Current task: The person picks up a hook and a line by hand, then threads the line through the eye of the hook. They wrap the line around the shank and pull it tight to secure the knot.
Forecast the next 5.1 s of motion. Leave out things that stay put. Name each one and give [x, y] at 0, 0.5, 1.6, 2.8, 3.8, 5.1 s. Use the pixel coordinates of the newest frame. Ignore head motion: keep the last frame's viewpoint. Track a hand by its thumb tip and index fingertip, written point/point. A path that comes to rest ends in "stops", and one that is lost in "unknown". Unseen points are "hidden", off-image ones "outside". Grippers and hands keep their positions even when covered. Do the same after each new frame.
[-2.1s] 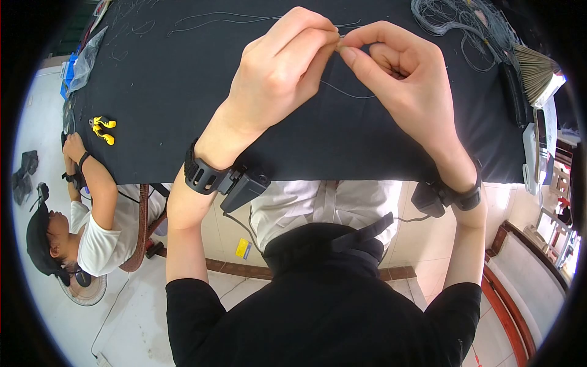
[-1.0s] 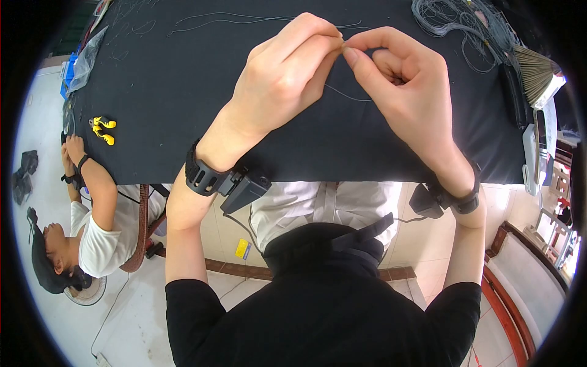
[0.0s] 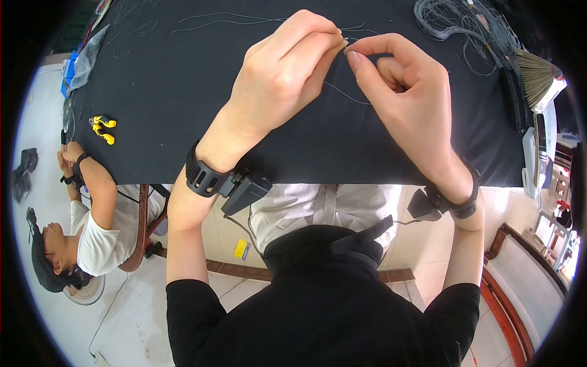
thin gray fishing line: [351, 98] [362, 102] [356, 105] [361, 93] [363, 92] [331, 79]
small dark fishing hook: [346, 39] [348, 41] hidden [348, 43] [340, 35] [330, 36]
left hand: [333, 43]/[334, 40] [337, 44]/[341, 39] [334, 50]/[344, 47] [339, 42]/[346, 40] [331, 37]/[337, 33] [301, 42]/[316, 29]
right hand: [357, 61]/[360, 57] [375, 45]/[370, 41] [357, 58]/[354, 56] [372, 47]/[371, 48] [377, 38]/[374, 38] [362, 84]/[360, 82]

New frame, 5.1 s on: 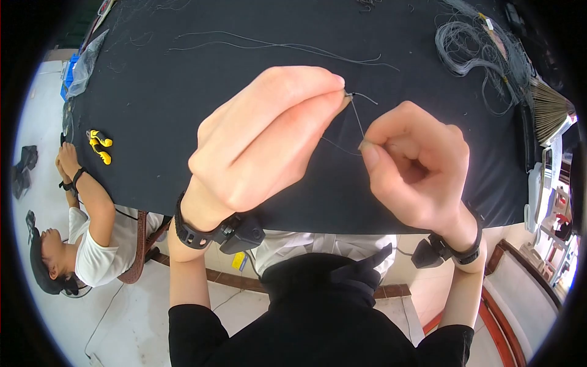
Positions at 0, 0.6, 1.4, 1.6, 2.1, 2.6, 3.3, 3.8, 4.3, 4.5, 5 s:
thin gray fishing line: [345, 150] [346, 153] [380, 167] [382, 165] [361, 154] [371, 159] [370, 173] [365, 167] [377, 173] [375, 176] [369, 161]
small dark fishing hook: [349, 95] [363, 115] [377, 138] [380, 142] [345, 79] [365, 110] [374, 118] [347, 84] [379, 123] [379, 124] [345, 79]
right hand: [378, 151]/[377, 152] [378, 156]/[380, 154] [396, 106]/[393, 111] [385, 98]/[386, 101] [364, 115]/[367, 115] [376, 101]/[375, 101] [365, 103]/[357, 102] [361, 117]/[359, 114] [386, 86]/[375, 99] [374, 90]/[365, 100] [371, 103]/[364, 103]

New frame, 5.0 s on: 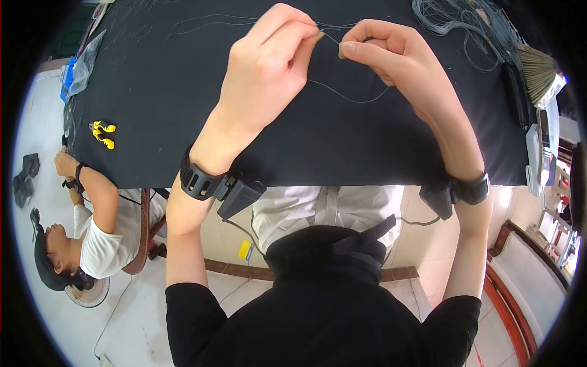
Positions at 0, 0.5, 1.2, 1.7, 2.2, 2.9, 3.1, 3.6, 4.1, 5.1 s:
thin gray fishing line: [354, 101] [352, 104] [360, 116] [365, 106] [355, 106] [348, 96] [348, 99] [356, 89] [349, 99] [351, 100]
small dark fishing hook: [322, 30] [335, 42] [355, 59] [347, 49] [342, 45] [334, 40] [336, 41] [340, 43] hidden hidden
left hand: [316, 34]/[323, 28] [327, 53]/[325, 53] [342, 64]/[344, 59] [334, 53]/[340, 50] [328, 44]/[337, 41] [325, 41]/[333, 36] [326, 45]/[337, 40] [329, 43]/[338, 40] [328, 47]/[339, 44] [327, 51]/[336, 45]
right hand: [348, 49]/[344, 53] [342, 59]/[338, 59] [360, 31]/[349, 47] [368, 34]/[358, 44] [344, 59]/[343, 58] [345, 54]/[348, 52] [344, 58]/[345, 54] [364, 50]/[368, 49] [348, 65]/[347, 60] [349, 58]/[347, 53]

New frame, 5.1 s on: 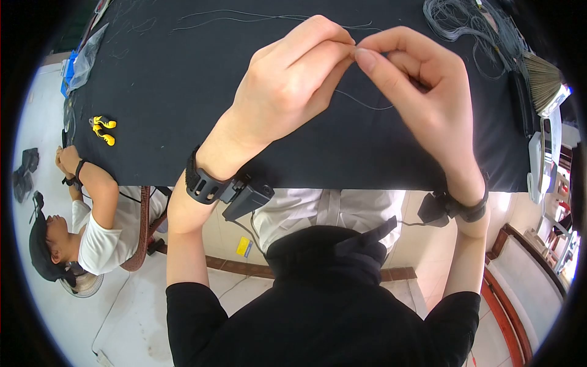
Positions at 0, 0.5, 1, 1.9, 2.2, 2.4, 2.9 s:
thin gray fishing line: [363, 105] [377, 128] [374, 104] [366, 101] [376, 92] [377, 88] [403, 3]
small dark fishing hook: hidden [369, 62] [350, 42] [347, 36] [351, 39] [348, 32] outside
left hand: [340, 53]/[351, 48] [351, 60]/[367, 58] [341, 47]/[342, 43] [330, 38]/[339, 34] [344, 47]/[342, 43] [339, 37]/[343, 38] outside
right hand: [364, 62]/[361, 56] [378, 30]/[359, 46] [378, 48]/[370, 51] [370, 61]/[367, 58] [391, 29]/[382, 31] [385, 33]/[379, 35] [421, 14]/[408, 15]

